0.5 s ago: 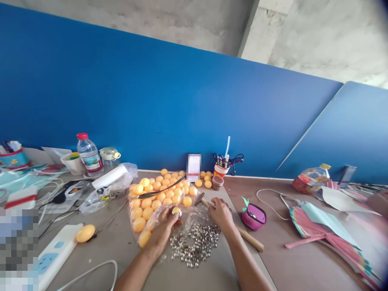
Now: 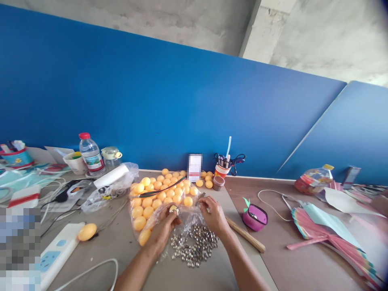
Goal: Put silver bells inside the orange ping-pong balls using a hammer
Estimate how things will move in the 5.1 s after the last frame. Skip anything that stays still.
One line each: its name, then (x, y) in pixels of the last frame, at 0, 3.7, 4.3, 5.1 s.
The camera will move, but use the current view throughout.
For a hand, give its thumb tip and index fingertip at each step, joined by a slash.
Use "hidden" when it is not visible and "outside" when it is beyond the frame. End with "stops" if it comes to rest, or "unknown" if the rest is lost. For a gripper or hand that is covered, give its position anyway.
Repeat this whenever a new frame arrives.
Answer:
orange ping-pong ball studded with silver bells: (173, 210) (173, 209) (177, 212) (181, 215)
left hand: (178, 209)/(176, 206) (175, 210)/(172, 204) (181, 215)/(180, 206) (185, 220)/(183, 209)
right hand: (202, 205)/(198, 204) (190, 219)/(191, 217) (188, 215)/(189, 214) (186, 217)/(187, 218)

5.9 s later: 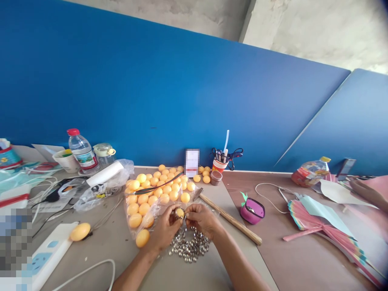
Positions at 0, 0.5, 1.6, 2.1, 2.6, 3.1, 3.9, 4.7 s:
orange ping-pong ball studded with silver bells: (180, 213) (180, 214) (174, 206) (172, 206) (173, 206) (174, 207) (171, 204) (172, 205)
hammer with wooden handle: (229, 217) (229, 217) (215, 203) (207, 216) (209, 209) (232, 215) (229, 218) (229, 218)
left hand: (182, 218)/(181, 206) (183, 220)/(182, 206) (177, 209)/(174, 202) (176, 207)/(172, 203) (175, 207)/(172, 203) (178, 213)/(174, 200) (175, 206)/(170, 199) (176, 206)/(171, 200)
right hand: (184, 215)/(186, 215) (182, 214)/(187, 214) (207, 193)/(203, 198) (194, 204)/(195, 214) (198, 199)/(195, 201) (213, 201)/(213, 203) (193, 225)/(185, 224) (197, 221)/(193, 223)

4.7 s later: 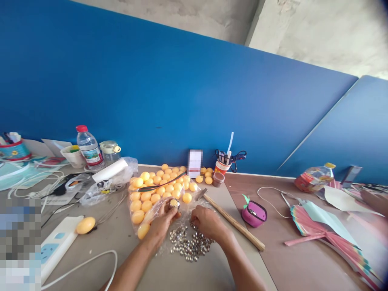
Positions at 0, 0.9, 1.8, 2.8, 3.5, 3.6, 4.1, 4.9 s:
left hand: (178, 205)/(173, 199) (182, 210)/(178, 200) (182, 215)/(181, 203) (182, 214)/(180, 202) (180, 215)/(181, 203) (181, 215)/(180, 203) (179, 207)/(175, 200) (175, 204)/(173, 199)
right hand: (199, 221)/(194, 222) (191, 215)/(189, 213) (186, 214)/(185, 215) (184, 213)/(185, 214) (185, 213)/(186, 212) (185, 212)/(186, 212) (198, 205)/(197, 205) (185, 233)/(183, 233)

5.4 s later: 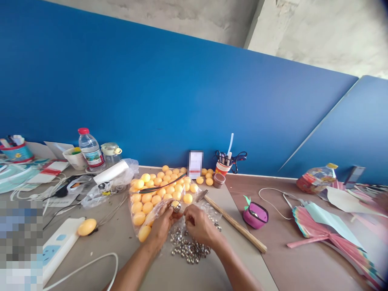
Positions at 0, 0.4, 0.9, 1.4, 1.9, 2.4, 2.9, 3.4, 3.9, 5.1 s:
orange ping-pong ball studded with silver bells: (176, 205) (180, 208) (182, 209) (183, 210) (183, 211) (184, 211) (183, 212) (183, 211) (179, 207) (179, 207)
left hand: (176, 205)/(175, 201) (180, 207)/(179, 201) (183, 211)/(183, 204) (183, 212)/(183, 204) (183, 213)/(183, 204) (182, 214)/(183, 206) (181, 215)/(183, 206) (182, 213)/(184, 206) (179, 208)/(178, 202) (181, 207)/(179, 202)
right hand: (191, 223)/(188, 225) (188, 211)/(189, 214) (189, 213)/(186, 213) (187, 214)/(184, 215) (187, 214)/(184, 215) (188, 215)/(185, 217) (187, 216)/(188, 218) (187, 214)/(189, 215) (192, 231)/(186, 232) (191, 218)/(189, 216)

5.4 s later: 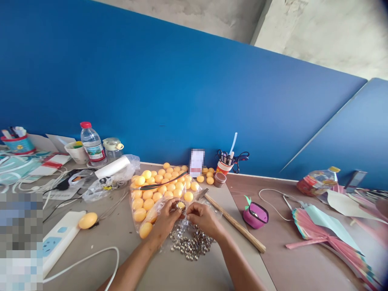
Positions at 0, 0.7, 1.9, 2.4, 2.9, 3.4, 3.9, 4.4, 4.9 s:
left hand: (183, 207)/(182, 200) (185, 214)/(185, 202) (184, 215)/(184, 203) (185, 215)/(185, 204) (182, 206)/(179, 200) (181, 205)/(178, 200) (183, 207)/(180, 200) (185, 211)/(183, 202) (184, 213)/(183, 203)
right hand: (189, 218)/(188, 218) (188, 212)/(186, 212) (188, 212)/(187, 214) (186, 212)/(188, 213) (195, 226)/(191, 228) (194, 225)/(188, 227) (192, 208)/(194, 208) (188, 211)/(188, 212) (186, 213)/(186, 213)

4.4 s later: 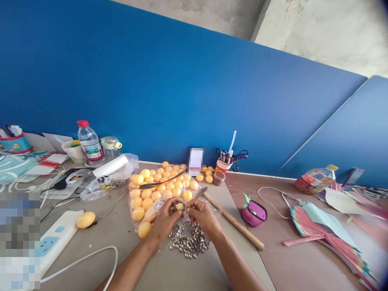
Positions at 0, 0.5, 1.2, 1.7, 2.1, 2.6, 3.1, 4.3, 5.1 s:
orange ping-pong ball studded with silver bells: (180, 206) (180, 207) (180, 208) (177, 206) (176, 205) (177, 204) (178, 203) hidden (174, 199)
hammer with wooden handle: (230, 218) (230, 218) (230, 218) (230, 218) (230, 218) (230, 218) (217, 203) (205, 211) (206, 210)
right hand: (187, 210)/(187, 210) (185, 211)/(185, 211) (187, 206)/(191, 207) (193, 233)/(186, 231) (192, 227)/(185, 230) (215, 203)/(213, 199) (210, 194)/(206, 194) (198, 202)/(202, 210) (199, 202)/(200, 211)

